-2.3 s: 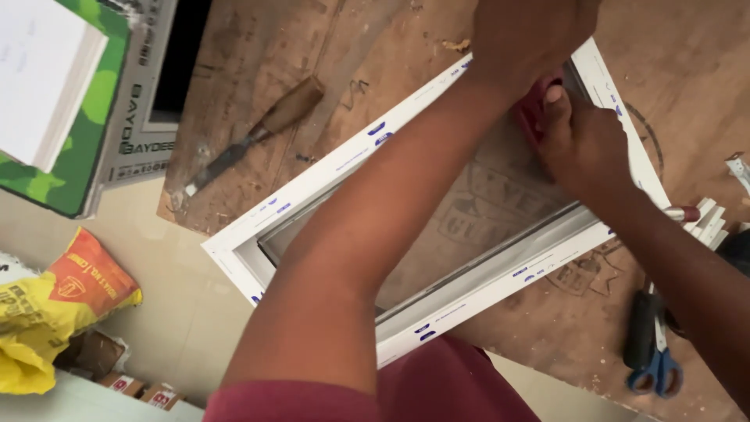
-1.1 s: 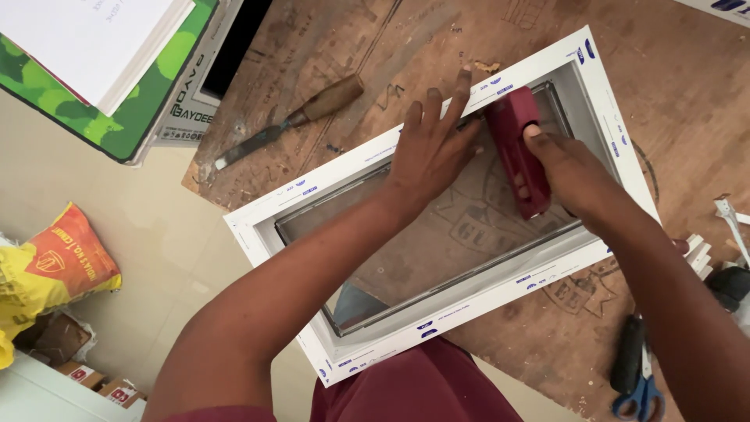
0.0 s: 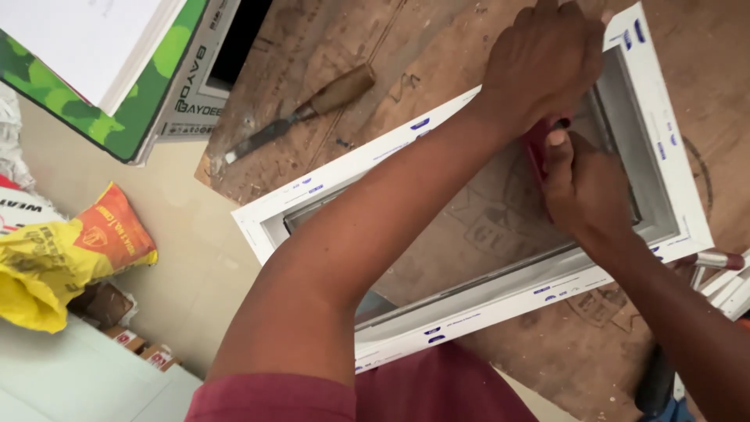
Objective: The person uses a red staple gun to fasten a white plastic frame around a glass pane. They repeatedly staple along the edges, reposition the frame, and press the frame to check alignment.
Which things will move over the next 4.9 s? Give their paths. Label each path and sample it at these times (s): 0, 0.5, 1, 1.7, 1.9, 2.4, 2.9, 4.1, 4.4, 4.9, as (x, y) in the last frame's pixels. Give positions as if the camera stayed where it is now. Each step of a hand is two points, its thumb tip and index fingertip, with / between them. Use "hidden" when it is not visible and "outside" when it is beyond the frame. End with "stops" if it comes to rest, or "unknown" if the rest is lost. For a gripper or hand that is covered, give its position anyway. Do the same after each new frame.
red staple gun: (540, 143) (549, 153) (496, 171) (488, 170) (491, 171) (491, 188) (496, 183) (445, 206) stops
white plastic frame with pane: (475, 197) (449, 211) (451, 214) (450, 214) (451, 214) (452, 214) (452, 214) (443, 229) stops
left hand: (592, 37)/(572, 48) (472, 156)/(467, 128) (446, 165)/(435, 141) (440, 173)/(433, 145) (454, 142)/(446, 136) (556, 47)/(515, 61) (554, 41)/(522, 50) (401, 195)/(388, 175) (392, 185)/(378, 180) (403, 198)/(385, 181)
right hand: (555, 134)/(550, 162) (576, 122)/(547, 155) (520, 136)/(500, 175) (507, 142)/(495, 187) (508, 143)/(496, 181) (507, 150)/(500, 193) (507, 151)/(497, 186) (450, 178)/(444, 219) stops

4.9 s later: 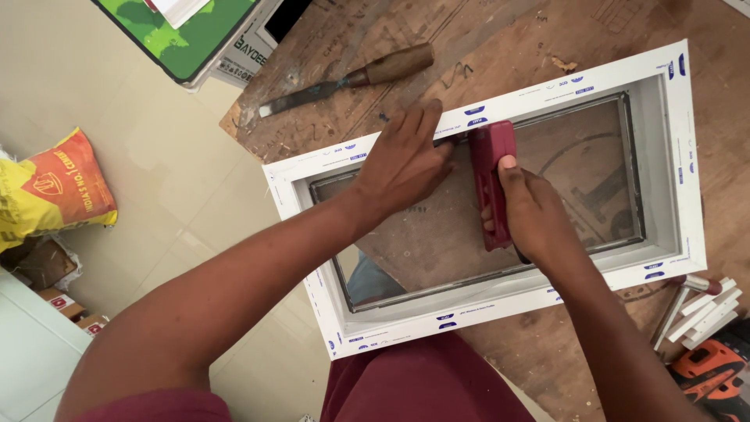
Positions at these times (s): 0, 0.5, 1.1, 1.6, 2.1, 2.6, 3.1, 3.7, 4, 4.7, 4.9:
red staple gun: (491, 183) (492, 180) (495, 185) (500, 183) (493, 195) (456, 199) (458, 199) (460, 212) (457, 202) (481, 219) (436, 225)
white plastic frame with pane: (490, 205) (501, 196) (501, 196) (501, 196) (495, 211) (491, 211) (494, 207) (494, 207) (494, 207) (476, 233) (471, 237)
left hand: (451, 171)/(436, 151) (481, 128)/(477, 111) (587, 66)/(530, 80) (563, 62)/(528, 70) (406, 195)/(413, 158) (398, 192)/(407, 155) (437, 152)/(439, 128) (518, 93)/(490, 96) (519, 87)/(490, 98) (394, 216)/(395, 183) (385, 225)/(385, 183)
right hand: (511, 155)/(489, 198) (510, 153)/(490, 180) (516, 151)/(492, 186) (523, 150)/(499, 184) (520, 166)/(487, 205) (470, 169)/(453, 207) (471, 171)/(456, 209) (471, 171)/(456, 208) (468, 179)/(461, 207) (505, 193)/(473, 227) (457, 196)/(437, 233)

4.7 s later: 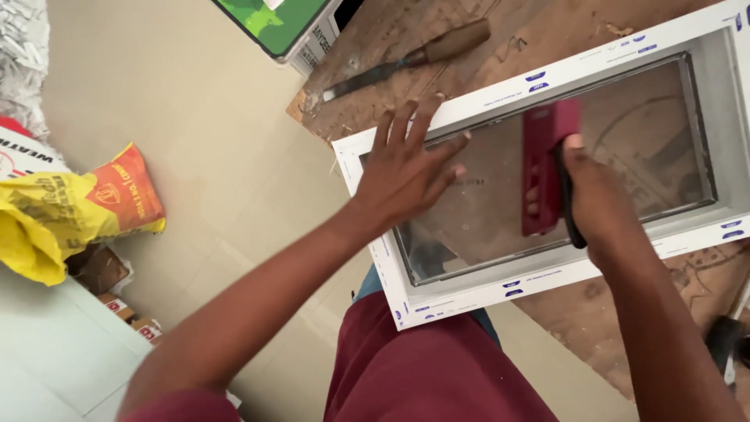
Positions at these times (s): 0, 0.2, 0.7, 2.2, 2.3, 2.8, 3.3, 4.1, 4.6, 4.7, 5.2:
red staple gun: (547, 166) (502, 176) (471, 182) (491, 187) (491, 186) (489, 186) (459, 187) (431, 191) (431, 202) (440, 198) (444, 188)
white plastic frame with pane: (553, 170) (545, 178) (550, 179) (570, 168) (570, 168) (570, 168) (539, 177) (539, 176) (520, 174) stops
left hand: (463, 165)/(463, 134) (450, 180)/(451, 137) (436, 176)/(436, 138) (537, 77)/(516, 76) (540, 72)/(519, 73) (543, 74)/(515, 78) (407, 191)/(408, 156) (404, 188)/(387, 157) (473, 102)/(448, 81) (493, 100)/(463, 77) (490, 82)/(475, 51)
right hand: (576, 135)/(536, 179) (527, 141)/(500, 187) (488, 148)/(470, 197) (509, 149)/(494, 196) (511, 149)/(493, 195) (506, 151)/(491, 190) (477, 159)/(459, 202) (441, 162)/(436, 203) (442, 155)/(438, 199) (447, 156)/(440, 200) (454, 160)/(447, 199)

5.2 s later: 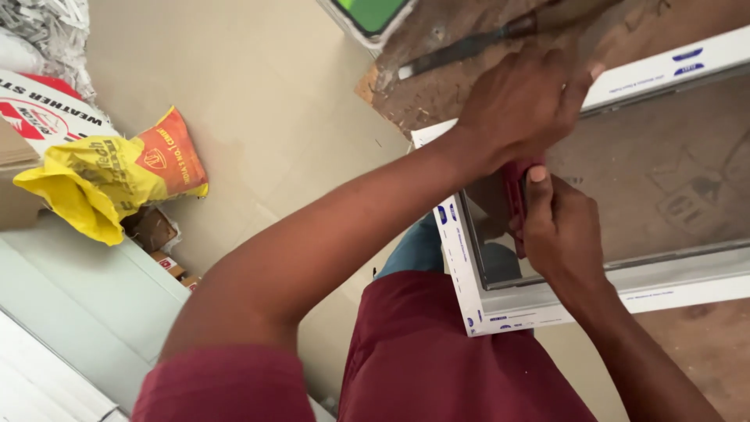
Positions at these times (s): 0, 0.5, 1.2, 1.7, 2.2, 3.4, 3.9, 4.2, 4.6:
red staple gun: (516, 193) (508, 199) (446, 214) (452, 210) (459, 192) (739, 244) hidden hidden hidden
white plastic frame with pane: (615, 182) (615, 182) (615, 182) (615, 182) (615, 182) (615, 182) (636, 171) (627, 174) (591, 165)
left hand: (588, 73)/(568, 34) (591, 77)/(563, 47) (461, 106)/(444, 113) (528, 95)/(503, 82) (520, 76)/(498, 88) (421, 179)/(398, 145) (473, 285)/(429, 262) (463, 282)/(433, 266) (415, 345)/(368, 305)
right hand: (537, 166)/(517, 205) (530, 166)/(511, 199) (465, 181)/(453, 217) (460, 180)/(462, 210) (468, 185)/(468, 216) outside/(693, 261) unknown

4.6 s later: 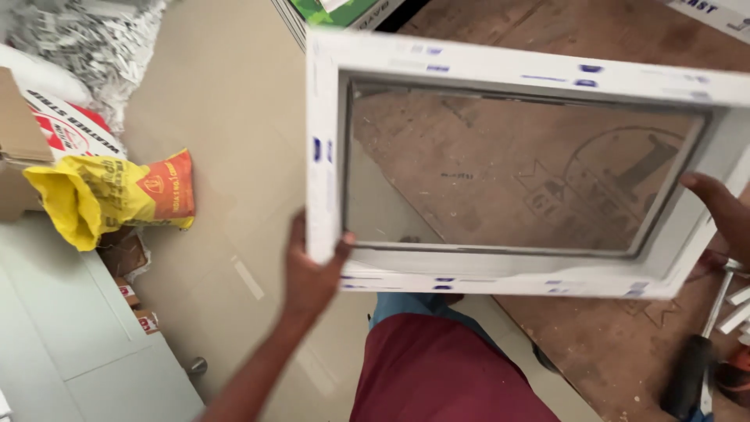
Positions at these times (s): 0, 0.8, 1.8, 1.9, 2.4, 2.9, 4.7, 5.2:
white plastic frame with pane: (516, 168) (573, 249) (582, 229) (584, 228) (616, 187) (601, 197) (587, 228) (580, 230)
left hand: (352, 236)/(322, 209) (467, 140)/(444, 115) (527, 94)/(517, 69) (521, 94)/(513, 76) (525, 66)/(550, 47) (544, 118)/(569, 95) (552, 134)/(572, 89) (554, 133)/(574, 86)
right hand: (689, 195)/(675, 209) (667, 282)/(698, 284) (639, 295)/(669, 307) (645, 287)/(688, 291) (540, 133)/(580, 98) (530, 137)/(567, 105) (576, 146)/(623, 113) unknown

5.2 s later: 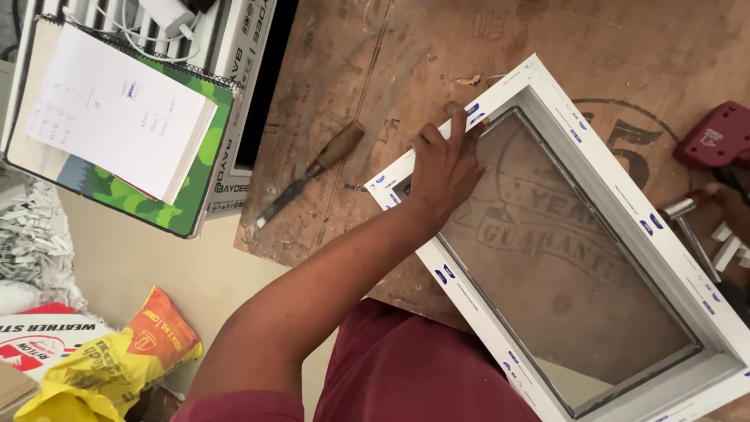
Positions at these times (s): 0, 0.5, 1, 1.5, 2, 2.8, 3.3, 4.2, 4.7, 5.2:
red staple gun: (717, 141) (624, 143) (530, 145) (535, 146) (562, 160) (549, 155) (518, 165) (510, 165) (520, 176) (515, 173)
white plastic frame with pane: (557, 260) (548, 258) (552, 241) (557, 241) (573, 242) (573, 242) (558, 243) stops
left hand: (483, 169)/(475, 118) (480, 168)/(467, 124) (485, 165)/(455, 146) (487, 165)/(469, 136) (612, 45)/(565, 22) (600, 69)/(573, 40) (475, 183)/(456, 139) (475, 147)/(465, 128) (557, 69)/(525, 71) (553, 68)/(521, 54)

